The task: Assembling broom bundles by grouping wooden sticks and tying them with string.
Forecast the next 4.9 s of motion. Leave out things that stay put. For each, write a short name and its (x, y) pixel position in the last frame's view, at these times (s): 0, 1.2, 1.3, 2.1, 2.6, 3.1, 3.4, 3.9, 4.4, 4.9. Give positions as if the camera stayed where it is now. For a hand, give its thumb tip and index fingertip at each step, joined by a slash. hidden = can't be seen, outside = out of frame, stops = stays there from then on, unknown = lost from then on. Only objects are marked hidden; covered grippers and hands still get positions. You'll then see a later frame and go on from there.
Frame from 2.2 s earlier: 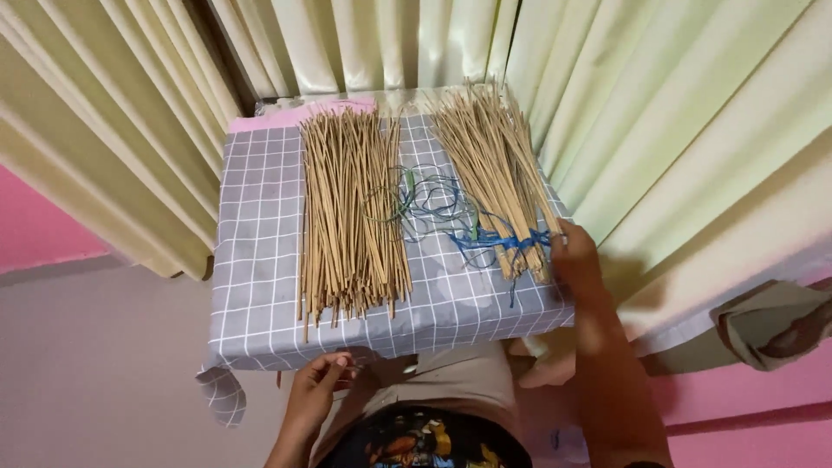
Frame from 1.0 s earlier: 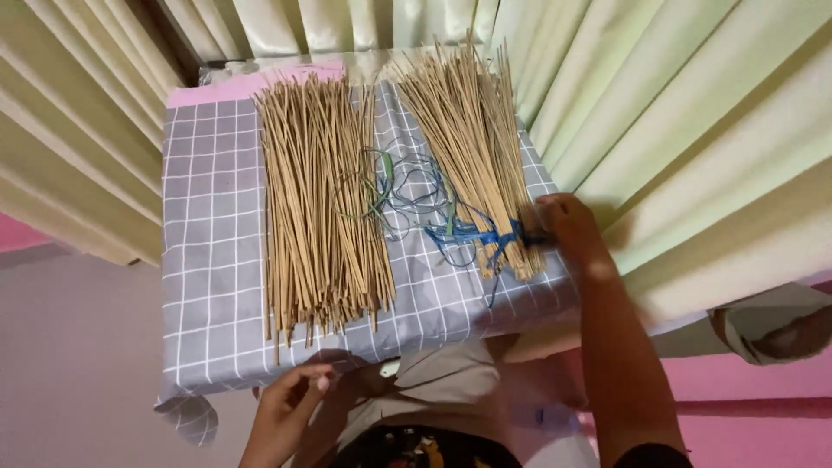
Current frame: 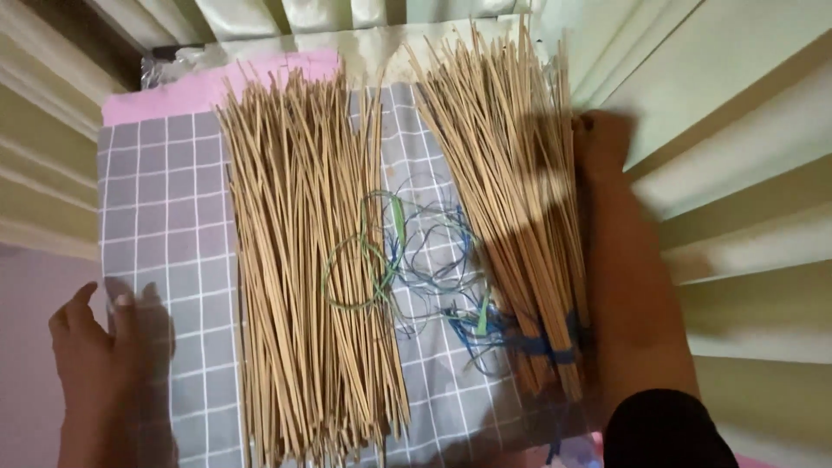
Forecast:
left hand: (132, 297)/(92, 288) (116, 330)/(106, 318) (104, 351)/(58, 326) (213, 387)/(183, 359) (209, 391)/(187, 364) (204, 397)/(189, 371) (199, 404)/(188, 377) (218, 390)/(195, 355) (208, 290)/(163, 255) (208, 287)/(163, 251)
right hand: (577, 119)/(578, 129) (613, 149)/(616, 132) (617, 190)/(628, 162) (501, 300)/(549, 229) (498, 296)/(542, 223) (478, 309)/(527, 240) (554, 282)/(552, 251) (583, 325)/(552, 281) (562, 197)/(560, 170) (565, 198)/(568, 169)

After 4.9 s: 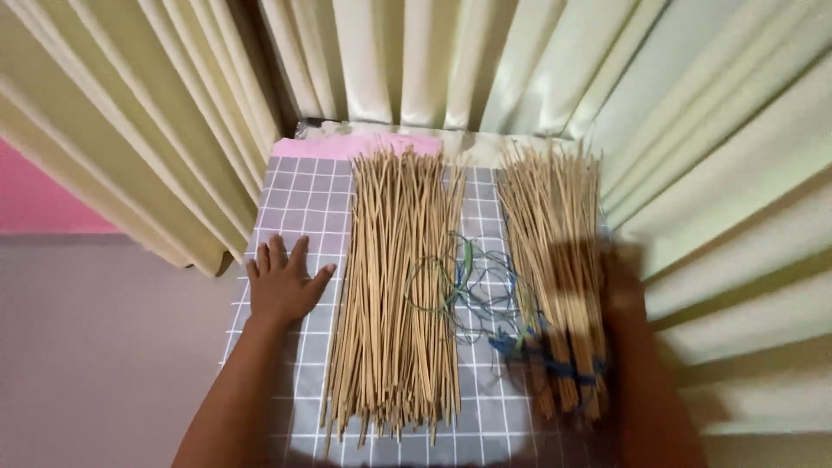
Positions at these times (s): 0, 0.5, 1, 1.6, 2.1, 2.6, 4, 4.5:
handful of thin wooden sticks: hidden hidden hidden hidden (346, 302) (335, 306) (300, 298) (323, 263)
left hand: (335, 266)/(304, 238) (335, 265)/(304, 238) (336, 264)/(306, 239) (330, 279)/(319, 272) (359, 335)/(355, 340) (349, 335)/(329, 349) (296, 334)/(311, 332) (341, 334)/(358, 327)
right hand: (599, 271)/(603, 247) (546, 276)/(563, 256) (616, 287)/(609, 270) (665, 300)/(641, 284) (588, 426)/(556, 396) (478, 408)/(464, 394) (467, 397)/(452, 393) (422, 398)/(410, 377)

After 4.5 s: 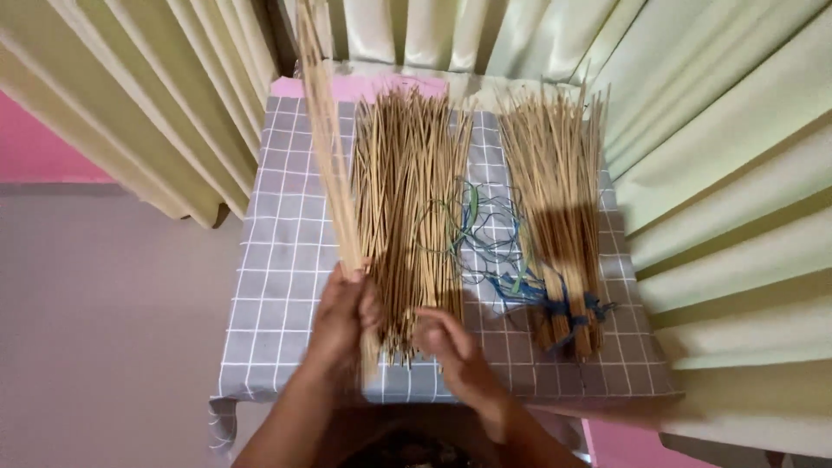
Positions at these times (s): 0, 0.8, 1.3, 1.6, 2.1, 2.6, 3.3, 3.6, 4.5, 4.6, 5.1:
handful of thin wooden sticks: (338, 202) (482, 187) (401, 238) (410, 244) (392, 236) (357, 259) (360, 262) (386, 278) (400, 273) (402, 268) (357, 246)
left hand: (358, 270)/(373, 265) (350, 270)/(351, 262) (345, 273)/(341, 268) (342, 268)/(341, 257) (354, 262)/(350, 265) (346, 251)/(351, 251) (387, 325)/(411, 332) (411, 328)/(430, 342) (403, 315)/(400, 307) (394, 307)/(404, 324) (405, 316)/(422, 359)
right hand: (435, 331)/(420, 315) (466, 322)/(453, 331) (429, 315)/(430, 282) (436, 315)/(430, 295) (440, 331)/(435, 313) (438, 354)/(428, 361) (407, 362)/(379, 363) (433, 334)/(398, 322) (376, 414)/(392, 430) (376, 410)/(381, 404) (409, 382)/(399, 345)

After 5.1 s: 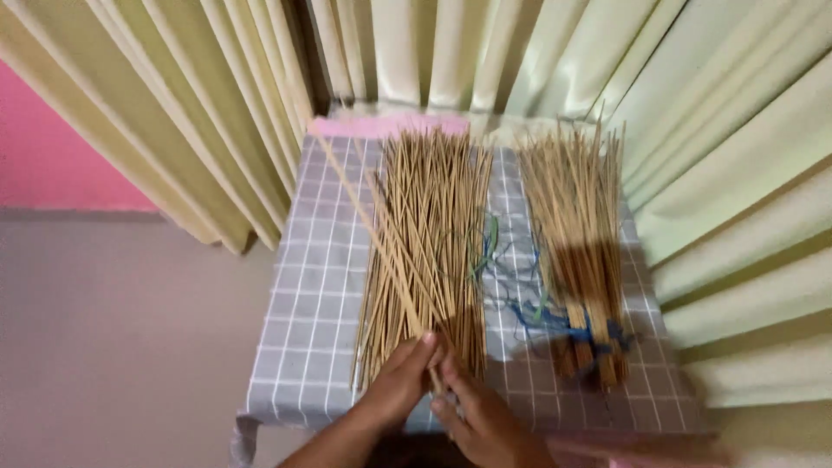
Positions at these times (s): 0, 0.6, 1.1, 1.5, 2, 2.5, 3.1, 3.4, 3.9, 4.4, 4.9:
handful of thin wooden sticks: (383, 260) (591, 206) (599, 212) (599, 217) (518, 207) (591, 206) (614, 221) (576, 205) (564, 192) (462, 222) (618, 214)
left hand: (428, 328)/(444, 371) (362, 291)/(347, 288) (340, 303)/(340, 305) (286, 296)/(290, 286) (422, 323)/(432, 311) (410, 298)/(419, 282) (403, 254)/(394, 258) (373, 246)/(377, 249) (316, 241)/(327, 236) (426, 273)/(441, 260) (374, 276)/(360, 271)
right hand: (430, 394)/(420, 358) (536, 320)/(523, 311) (528, 331)/(520, 322) (530, 331)/(520, 323) (493, 334)/(472, 322) (515, 319)/(502, 315) (546, 313)/(523, 310) (544, 315)/(522, 309) (517, 319)/(503, 315) (437, 348)/(426, 370) (528, 302)/(528, 328)

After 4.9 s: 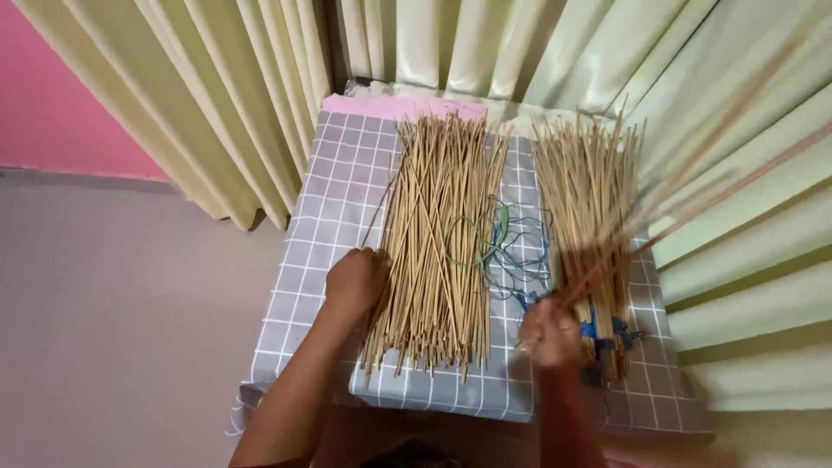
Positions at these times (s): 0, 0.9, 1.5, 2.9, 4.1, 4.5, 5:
handful of thin wooden sticks: (637, 221) (593, 199) (593, 200) (514, 221) (532, 234) (566, 228) (684, 176)
left hand: (387, 268)/(373, 262) (384, 262)/(379, 261) (375, 257)/(371, 249) (460, 302)/(457, 304) (469, 328)/(475, 321) (425, 299)/(433, 282) (387, 278)/(380, 281)
right hand: (540, 303)/(538, 329) (513, 311)/(507, 336) (512, 316)/(509, 335) (458, 336)/(451, 328) (463, 345)/(458, 374) (517, 328)/(486, 326) (581, 282)/(563, 298)

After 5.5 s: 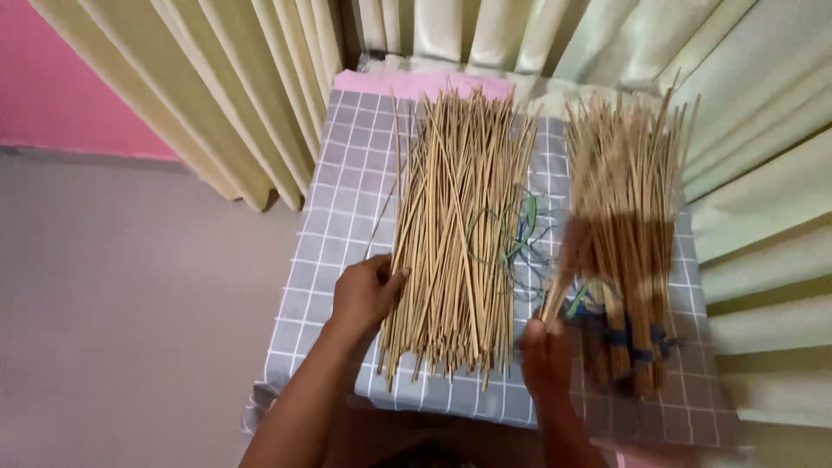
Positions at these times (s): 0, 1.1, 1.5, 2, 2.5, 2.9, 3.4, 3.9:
handful of thin wooden sticks: (585, 214) (637, 180) (598, 182) (612, 200) (612, 179) (627, 201) (622, 194) (725, 242)
left hand: (405, 271)/(394, 280) (346, 292)/(355, 293) (477, 303)/(484, 302) (464, 292)/(470, 289) (477, 306)/(479, 298) (469, 301)/(471, 291) (487, 328)/(492, 314) (383, 280)/(386, 270)
right hand: (538, 324)/(526, 343) (547, 310)/(534, 320) (484, 290)/(471, 294) (524, 275)/(506, 276) (490, 289)/(486, 285) (523, 286)/(508, 288) (509, 289)/(498, 290) (611, 285)/(678, 261)

